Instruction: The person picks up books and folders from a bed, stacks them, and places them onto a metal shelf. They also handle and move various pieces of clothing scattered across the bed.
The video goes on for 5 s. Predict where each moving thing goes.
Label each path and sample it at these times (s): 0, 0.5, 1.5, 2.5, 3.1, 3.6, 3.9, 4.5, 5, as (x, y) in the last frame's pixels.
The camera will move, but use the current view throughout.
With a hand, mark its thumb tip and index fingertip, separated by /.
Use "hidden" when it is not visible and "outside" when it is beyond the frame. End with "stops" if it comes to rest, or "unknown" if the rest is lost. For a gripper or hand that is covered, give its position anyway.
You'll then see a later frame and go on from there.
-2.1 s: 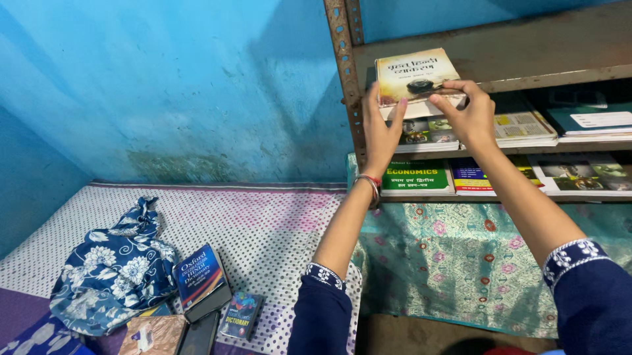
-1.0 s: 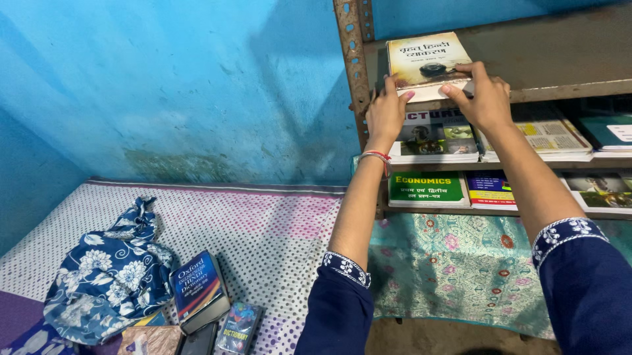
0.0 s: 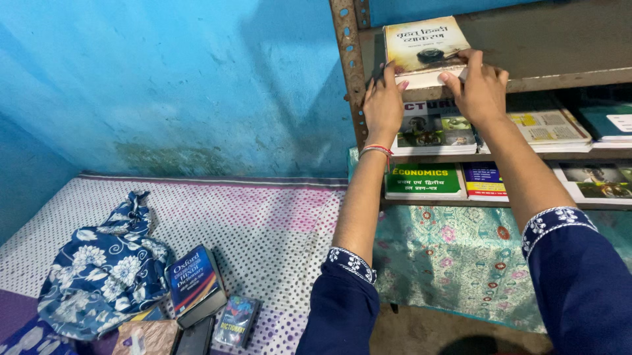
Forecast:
cream Hindi grammar book: (426, 50) (416, 61) (416, 61) hidden hidden hidden hidden hidden hidden
left hand: (405, 81)/(391, 60) (393, 129)/(380, 91) (334, 183)/(307, 155) (235, 239)/(195, 215) (200, 275)/(152, 260) (165, 333)/(105, 333) outside outside outside
right hand: (441, 75)/(464, 53) (461, 121)/(464, 75) (371, 176)/(366, 146) (272, 224)/(263, 199) (237, 255)/(225, 233) (205, 297)/(191, 278) (191, 319)/(175, 300) (179, 347)/(165, 330) outside

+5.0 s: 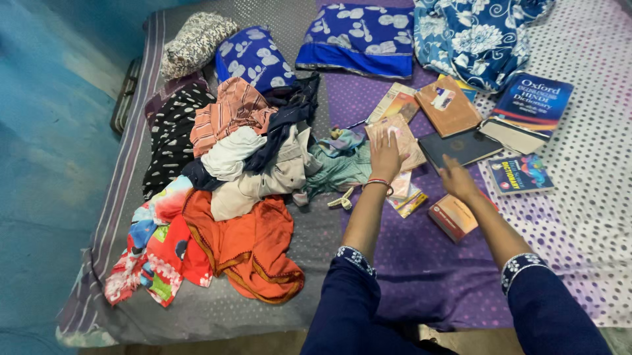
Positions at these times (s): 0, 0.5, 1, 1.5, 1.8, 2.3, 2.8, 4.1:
orange Mathematics textbook: (399, 184) (397, 187) (399, 189) (406, 161) (420, 163) (466, 160) (549, 144) outside
left hand: (409, 155)/(391, 131) (383, 189)/(373, 194) (381, 194)/(373, 191) (392, 165)/(400, 169) (405, 164)/(414, 169) (442, 158)/(453, 160) (507, 165)/(510, 158) outside
right hand: (438, 167)/(443, 151) (408, 199)/(412, 191) (411, 188)/(409, 203) (426, 159)/(423, 166) (444, 161)/(440, 168) (493, 159)/(486, 167) (561, 169)/(555, 165) outside

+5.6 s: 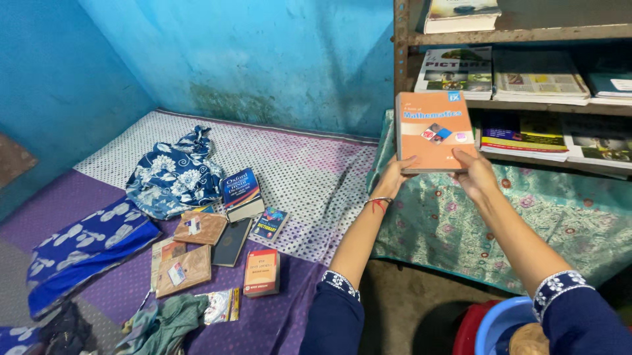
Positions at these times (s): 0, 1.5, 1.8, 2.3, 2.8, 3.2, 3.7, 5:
orange Mathematics textbook: (434, 130) (475, 14) (474, 7) outside outside outside outside outside
left hand: (414, 156)/(415, 148) (447, 33)/(429, 33) (459, 40)/(439, 15) (460, 23)/(439, 3) (460, 15)/outside (448, 13)/outside (448, 14)/outside (425, 81)/(409, 59)
right hand: (457, 151)/(456, 143) (484, 41)/(518, 9) (486, 30)/(510, 13) (485, 38)/outside (502, 8)/outside (501, 2)/outside (498, 3)/outside (463, 76)/(494, 43)

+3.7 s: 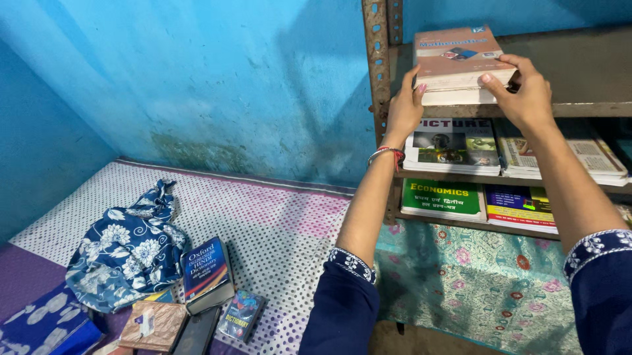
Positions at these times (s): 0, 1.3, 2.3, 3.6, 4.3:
orange Mathematics textbook: (460, 55) (452, 66) hidden hidden hidden
left hand: (424, 86)/(417, 65) (405, 160)/(383, 135) (309, 204)/(282, 187) (188, 296)/(158, 294) (173, 335)/(151, 336)
right hand: (481, 79)/(503, 58) (449, 159)/(482, 122) (332, 213)/(348, 178) (209, 297)/(218, 264) (198, 337)/(210, 305)

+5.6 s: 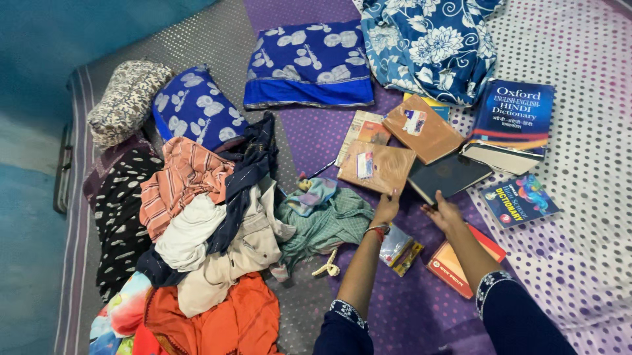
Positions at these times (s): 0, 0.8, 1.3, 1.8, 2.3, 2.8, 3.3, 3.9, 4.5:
dark navy hardcover diary: (447, 176) (438, 172) (462, 163) (487, 157) (556, 169) outside outside outside outside
left hand: (399, 185)/(389, 191) (406, 169)/(405, 175) (417, 159)/(433, 155) (439, 151)/(448, 142) (496, 160)/(500, 151) (562, 171)/(566, 167) outside outside outside
right hand: (436, 185)/(427, 193) (456, 195)/(449, 195) (489, 184)/(492, 162) (524, 173)/(521, 146) (591, 189)/(573, 172) outside outside outside outside

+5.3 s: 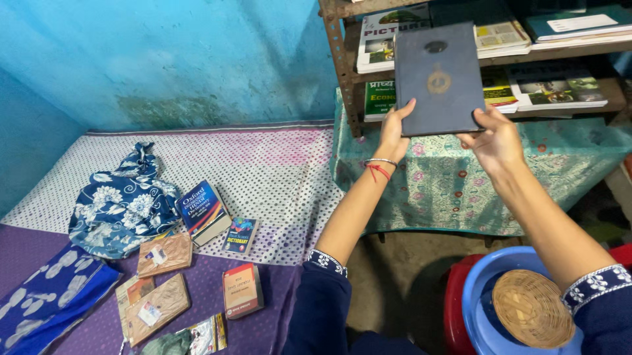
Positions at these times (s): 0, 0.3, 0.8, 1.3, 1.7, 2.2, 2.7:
dark navy hardcover diary: (438, 81) (476, 46) (515, 16) (524, 3) outside outside outside
left hand: (413, 101)/(414, 96) (440, 87)/(443, 80) (470, 63)/(476, 57) (482, 43)/(489, 44) (496, 11)/outside (463, 33)/outside (443, 34)/outside
right hand: (478, 111)/(470, 97) (520, 82)/(513, 64) (560, 47)/(552, 30) (575, 27)/(565, 18) (568, 11)/outside outside (522, 26)/outside

